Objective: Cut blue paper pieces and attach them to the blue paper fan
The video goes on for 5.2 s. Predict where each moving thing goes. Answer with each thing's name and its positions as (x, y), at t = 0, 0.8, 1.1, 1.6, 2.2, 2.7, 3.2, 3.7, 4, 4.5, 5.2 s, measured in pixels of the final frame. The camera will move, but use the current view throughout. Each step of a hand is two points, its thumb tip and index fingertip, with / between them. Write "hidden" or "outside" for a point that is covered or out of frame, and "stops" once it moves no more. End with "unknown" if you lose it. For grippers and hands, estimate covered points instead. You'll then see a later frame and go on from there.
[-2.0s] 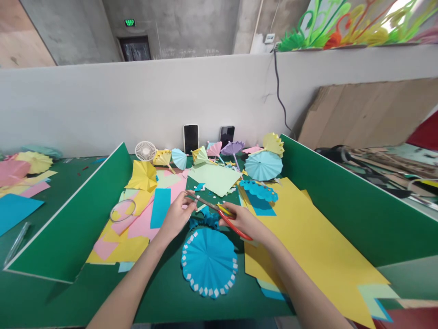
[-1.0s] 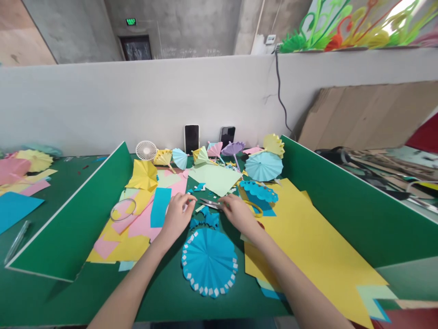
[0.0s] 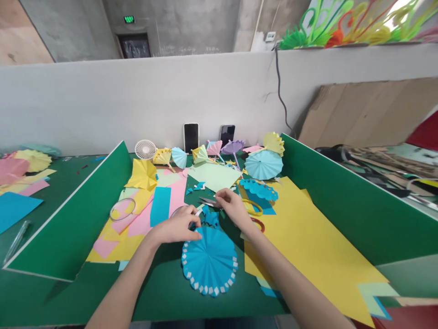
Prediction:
blue pleated paper fan with white-dotted rim: (209, 260) (208, 233) (208, 227) (209, 228) (208, 232) (209, 231) (210, 229) (207, 230) (210, 233) (206, 237) (208, 239)
small white tape strip: hidden hidden hidden (192, 198) (193, 198) (194, 198) (191, 196) (190, 195) (192, 196) (191, 195) (178, 191)
left hand: (201, 237)/(200, 233) (200, 213)/(198, 216) (200, 209)/(198, 210) (198, 212)/(198, 212) (197, 214)/(199, 212) (197, 212)/(199, 210) (197, 208)/(197, 211) (196, 208)/(194, 211) (198, 207)/(197, 212) (200, 206)/(199, 205) (183, 191)/(184, 192)
right hand: (216, 197)/(216, 199) (217, 198)/(216, 197) (217, 197)/(215, 194) (210, 204)/(208, 207) (209, 211)/(201, 210) (208, 210)/(199, 208) (207, 212)/(197, 208) (207, 214)/(194, 206) (209, 208)/(201, 198) (210, 212)/(201, 208) (233, 211)/(236, 206)

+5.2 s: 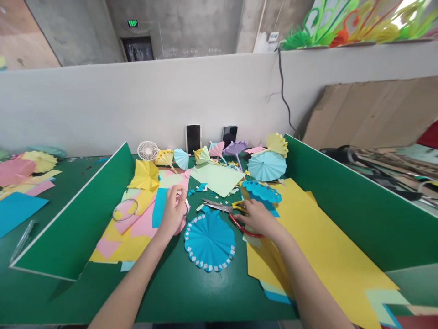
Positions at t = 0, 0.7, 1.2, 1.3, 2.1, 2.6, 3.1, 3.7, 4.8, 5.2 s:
scissors with red and yellow handles: (234, 210) (231, 204) (225, 212) (224, 212) (223, 213) (224, 213) (224, 211) (235, 208) stops
small white tape strip: (179, 192) (187, 191) (189, 195) (190, 195) (195, 202) (195, 202) (195, 201) (185, 204) hidden hidden
left hand: (185, 192)/(186, 193) (188, 195)/(186, 180) (191, 195)/(191, 199) (192, 196)/(192, 201) (198, 201)/(197, 204) (198, 201)/(198, 204) (199, 201)/(198, 204) (195, 198)/(193, 203) (196, 201)/(195, 207) (192, 201)/(193, 200)
right hand: (235, 213)/(238, 207) (222, 217)/(234, 208) (217, 228)/(229, 215) (217, 228)/(228, 215) (215, 223)/(231, 216) (216, 222)/(232, 217) (216, 219)/(235, 215) (232, 213)/(241, 209) (215, 197)/(213, 198) (219, 195)/(216, 198)

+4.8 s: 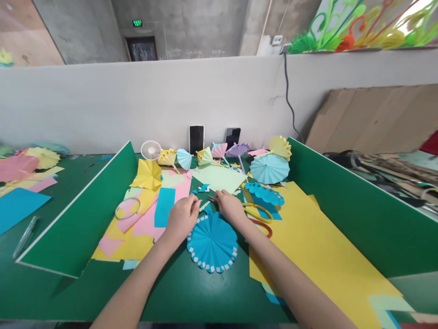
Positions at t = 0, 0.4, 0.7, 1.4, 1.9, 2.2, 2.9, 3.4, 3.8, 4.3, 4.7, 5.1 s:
scissors with red and yellow handles: (240, 210) (240, 210) (240, 210) (240, 210) (240, 210) (240, 210) (240, 210) (240, 210) (238, 210) (234, 202) (230, 204) (226, 209)
blue pleated paper fan with white-dotted rim: (212, 242) (212, 242) (212, 242) (209, 226) (209, 231) (208, 228) (204, 228) (203, 226) (202, 238) stops
small white tape strip: hidden hidden hidden hidden hidden hidden (195, 195) (195, 195) (188, 192) (180, 188) stops
left hand: (199, 201)/(198, 207) (195, 201)/(195, 200) (206, 208)/(206, 206) (199, 209)/(199, 210) (200, 211)/(202, 210) (200, 211)/(204, 209) (198, 204)/(201, 208) (199, 203)/(199, 210) (206, 213)/(204, 216) (193, 195)/(194, 197) (197, 195)/(198, 194) (198, 195)/(196, 204)
right hand: (217, 198)/(215, 199) (221, 196)/(218, 199) (223, 195)/(222, 197) (216, 199)/(213, 199) (211, 210)/(202, 207) (211, 210)/(201, 206) (211, 213)/(195, 202) (225, 199)/(218, 194) (244, 216)/(244, 209) (228, 210)/(238, 199) (222, 219)/(236, 196) (221, 220)/(230, 198)

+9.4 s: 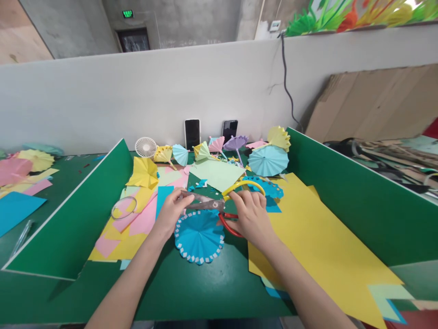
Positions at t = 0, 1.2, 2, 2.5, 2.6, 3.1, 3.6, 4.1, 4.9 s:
small white tape strip: hidden hidden (182, 202) (180, 203) (180, 203) hidden hidden hidden (186, 192)

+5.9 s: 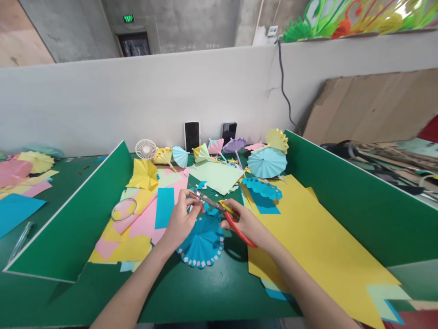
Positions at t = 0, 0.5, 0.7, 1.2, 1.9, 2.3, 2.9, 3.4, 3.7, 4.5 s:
scissors with red and yellow handles: (223, 208) (223, 208) (223, 208) (222, 207) (232, 202) (235, 209) stops
small white tape strip: (194, 196) (194, 196) (193, 196) (191, 198) (187, 193) (184, 203) (186, 204) (187, 204) (188, 192) (194, 198)
left hand: (201, 202)/(196, 199) (200, 201)/(196, 199) (200, 202)/(197, 199) (200, 200)/(196, 198) (192, 194)/(190, 193) (194, 196)/(195, 200) (196, 197)/(198, 201) (197, 198)/(199, 202) (205, 207)/(201, 208) (200, 209)/(198, 212)
right hand: (216, 224)/(221, 211) (216, 223)/(223, 212) (216, 223)/(224, 212) (216, 218)/(226, 211) (227, 208)/(236, 201) (237, 217)/(236, 207) (218, 202)/(213, 204) (215, 200)/(214, 204) (218, 201)/(214, 203) (208, 211)/(202, 207)

